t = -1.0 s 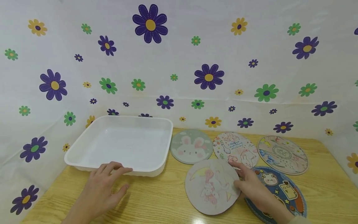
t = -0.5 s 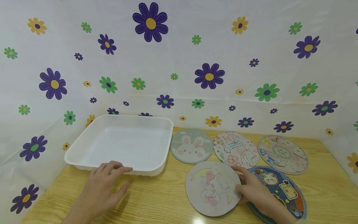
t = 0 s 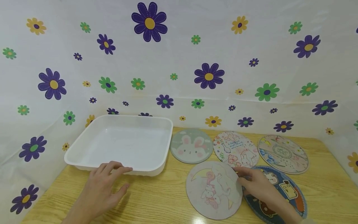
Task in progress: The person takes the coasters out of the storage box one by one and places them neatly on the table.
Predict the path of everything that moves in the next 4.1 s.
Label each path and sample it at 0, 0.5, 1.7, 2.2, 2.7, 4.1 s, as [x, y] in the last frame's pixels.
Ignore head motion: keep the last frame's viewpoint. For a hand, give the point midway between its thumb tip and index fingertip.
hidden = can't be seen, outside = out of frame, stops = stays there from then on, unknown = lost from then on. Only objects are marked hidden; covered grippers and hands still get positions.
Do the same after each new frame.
left hand: [128, 173] [128, 173] [128, 174] [128, 174] [128, 173] [125, 164]

